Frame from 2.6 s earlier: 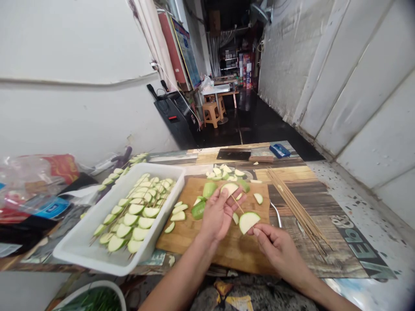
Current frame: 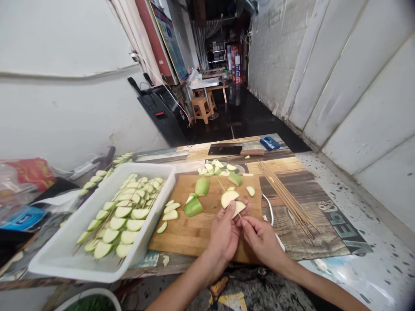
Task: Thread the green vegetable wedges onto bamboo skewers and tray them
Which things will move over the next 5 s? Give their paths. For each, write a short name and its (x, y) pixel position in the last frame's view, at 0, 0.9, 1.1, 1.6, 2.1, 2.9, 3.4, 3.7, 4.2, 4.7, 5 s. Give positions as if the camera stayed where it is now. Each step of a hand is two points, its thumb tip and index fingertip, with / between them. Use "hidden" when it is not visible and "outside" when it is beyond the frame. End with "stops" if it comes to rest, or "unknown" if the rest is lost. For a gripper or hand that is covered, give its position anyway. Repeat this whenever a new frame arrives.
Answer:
bamboo skewer: (235, 206) (254, 211) (276, 203) (288, 195) (282, 196) (272, 199) (239, 213) (237, 214) (236, 213) (234, 213) (233, 210)
green vegetable wedge: (239, 208) (257, 217) (278, 206) (289, 198) (283, 200) (274, 204) (242, 216) (241, 217) (240, 217) (237, 217) (235, 215)
green vegetable wedge: (229, 198) (252, 203) (272, 194) (286, 185) (279, 188) (268, 192) (234, 205) (232, 207) (231, 206) (229, 205) (227, 204)
left hand: (238, 202)/(240, 200) (247, 192)/(255, 195) (234, 190)/(231, 183) (241, 184)/(231, 173) (240, 186)/(235, 179) (238, 182)/(230, 170) (205, 180)/(216, 175) (201, 176)/(213, 173) (202, 176)/(214, 173) (205, 178)/(211, 175) (207, 174)/(209, 173)
right hand: (243, 222)/(242, 235) (260, 224)/(258, 232) (279, 215)/(274, 218) (290, 207)/(283, 207) (285, 208)/(277, 209) (276, 211)/(270, 215) (248, 221)/(245, 232) (246, 223)/(243, 234) (245, 222)/(243, 233) (243, 223)/(240, 233) (241, 221)/(238, 230)

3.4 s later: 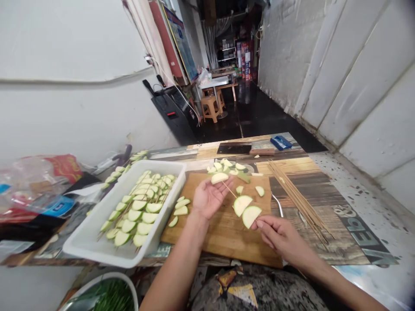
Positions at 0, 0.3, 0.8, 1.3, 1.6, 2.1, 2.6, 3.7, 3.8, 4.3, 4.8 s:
bamboo skewer: (248, 213) (246, 214) (245, 213) (243, 212) (242, 210) (241, 207) (241, 208) (242, 209) (242, 209) (242, 208) (241, 204)
green vegetable wedge: (251, 216) (249, 217) (248, 217) (245, 216) (244, 214) (243, 212) (243, 212) (245, 213) (245, 213) (244, 211) (243, 207)
green vegetable wedge: (243, 205) (240, 206) (239, 206) (237, 205) (236, 204) (235, 200) (236, 200) (237, 201) (237, 202) (238, 199) (236, 197)
green vegetable wedge: (219, 178) (217, 178) (219, 179) (217, 180) (218, 178) (220, 176) (223, 178) (225, 179) (225, 180) (231, 184) (229, 186)
left hand: (214, 178)/(224, 174) (210, 174)/(222, 172) (211, 175)/(223, 172) (214, 177)/(219, 174) (216, 173)/(218, 172) (217, 172)/(221, 170) (220, 173)/(224, 171) (220, 174)/(225, 173) (220, 175)/(225, 174) (227, 178)/(232, 179) (215, 179)/(232, 178)
right hand: (257, 221)/(253, 232) (254, 223)/(251, 234) (254, 223)/(251, 234) (251, 223)/(248, 233) (249, 221)/(246, 230) (248, 219)/(243, 227) (248, 218)/(244, 228) (249, 219)/(245, 229) (249, 219)/(245, 229) (248, 218)/(244, 227) (248, 214)/(246, 224)

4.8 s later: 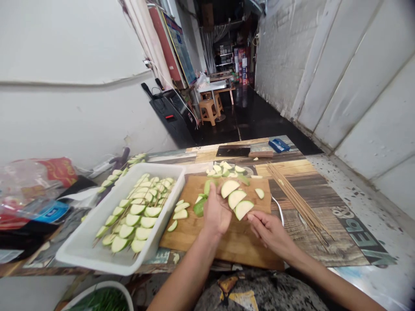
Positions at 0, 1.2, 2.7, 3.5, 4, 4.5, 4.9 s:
bamboo skewer: (241, 206) (256, 203) (254, 213) (257, 225) (291, 208) (295, 205) (282, 213)
green vegetable wedge: (243, 209) (259, 207) (258, 219) (260, 230) (293, 213) (298, 211) (285, 218)
green vegetable wedge: (236, 199) (251, 196) (250, 202) (252, 217) (286, 200) (291, 197) (277, 204)
green vegetable wedge: (229, 187) (247, 185) (241, 190) (244, 199) (280, 188) (285, 186) (271, 192)
left hand: (215, 181)/(233, 179) (260, 202)/(259, 199) (250, 194)/(251, 195) (240, 194)/(245, 193) (234, 186)/(232, 179) (249, 184)/(249, 174) (245, 177)/(244, 174)
right hand: (248, 216)/(246, 226) (261, 217)/(258, 224) (262, 228)/(261, 241) (265, 238)/(259, 248) (295, 226)/(288, 226) (302, 222)/(294, 222) (290, 226)/(283, 229)

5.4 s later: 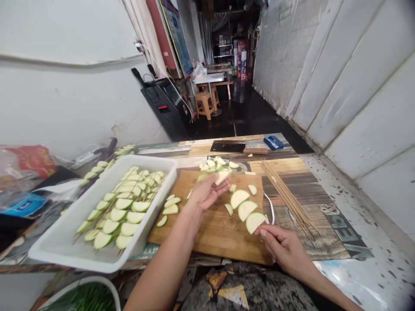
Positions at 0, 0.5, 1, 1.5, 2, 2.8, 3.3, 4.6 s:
bamboo skewer: (252, 217) (251, 218) (252, 219) (252, 219) (252, 218) (249, 215) (249, 215) (177, 191)
green vegetable wedge: (255, 222) (254, 224) (255, 224) (255, 225) (255, 224) (252, 220) (252, 220) (175, 194)
green vegetable wedge: (246, 210) (246, 212) (246, 212) (247, 213) (247, 211) (245, 207) (245, 207) (163, 192)
green vegetable wedge: (239, 199) (238, 201) (238, 201) (239, 201) (239, 200) (239, 195) (239, 195) (152, 189)
green vegetable wedge: (222, 177) (222, 178) (222, 179) (223, 179) (227, 180) (231, 178) (233, 180) (141, 186)
left hand: (219, 175)/(223, 174) (220, 175)/(222, 174) (220, 175)/(222, 174) (221, 176)/(224, 175) (225, 177)/(227, 175) (229, 172)/(230, 173) (232, 174)/(234, 175) (194, 228)/(190, 214)
right hand: (261, 231)/(255, 237) (261, 233)/(253, 238) (262, 233)/(254, 239) (263, 235)/(255, 241) (262, 233)/(255, 240) (257, 230)/(252, 238) (257, 231)/(255, 241) (189, 194)/(194, 199)

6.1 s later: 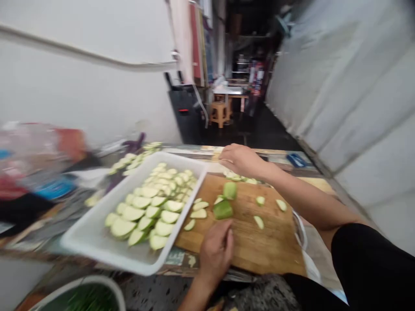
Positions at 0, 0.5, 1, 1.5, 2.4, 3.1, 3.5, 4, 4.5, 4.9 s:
bamboo skewer: hidden hidden (324, 205) (330, 227) (303, 231) (297, 228) (299, 240) (297, 235) stops
green vegetable wedge: hidden hidden hidden hidden (258, 191) (266, 199) stops
left hand: (230, 236)/(235, 224) (236, 225)/(235, 214) (244, 192)/(227, 186) (242, 192)/(236, 186) (261, 188)/(260, 186) (271, 197)/(268, 196) (265, 198)/(263, 198) (265, 196)/(262, 197) stops
right hand: (221, 161)/(221, 162) (331, 219)/(329, 222) (335, 214)/(333, 218) (330, 226)/(317, 219) (315, 242)/(301, 234) (299, 227)/(284, 215) (304, 244)/(286, 232) stops

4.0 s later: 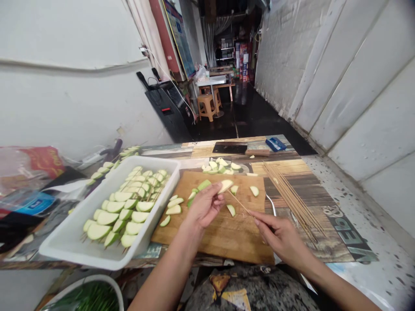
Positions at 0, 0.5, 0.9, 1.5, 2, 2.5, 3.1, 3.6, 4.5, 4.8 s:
bamboo skewer: (254, 217) (255, 218) (255, 218) (255, 218) (245, 214) (244, 213) (245, 214) (248, 213) (253, 207) (254, 207)
green vegetable wedge: (226, 186) (227, 185) (227, 185) (226, 184) (222, 173) (225, 172) (227, 175) (235, 182) (245, 193) (245, 194)
left hand: (224, 185)/(222, 186) (225, 185)/(222, 186) (226, 184)/(222, 185) (226, 183)/(224, 181) (221, 168)/(221, 169) (222, 169)/(224, 169) (227, 172)/(227, 171) (233, 177)/(233, 179) (234, 187)/(231, 182) (219, 186)/(211, 185)
right hand: (257, 222)/(246, 213) (258, 223)/(247, 213) (258, 223)/(246, 212) (256, 220)/(243, 212) (241, 208)/(233, 207) (239, 207)/(230, 203) (240, 205)/(231, 203) (241, 203)/(233, 202) (248, 201)/(242, 203) (249, 202)/(243, 204)

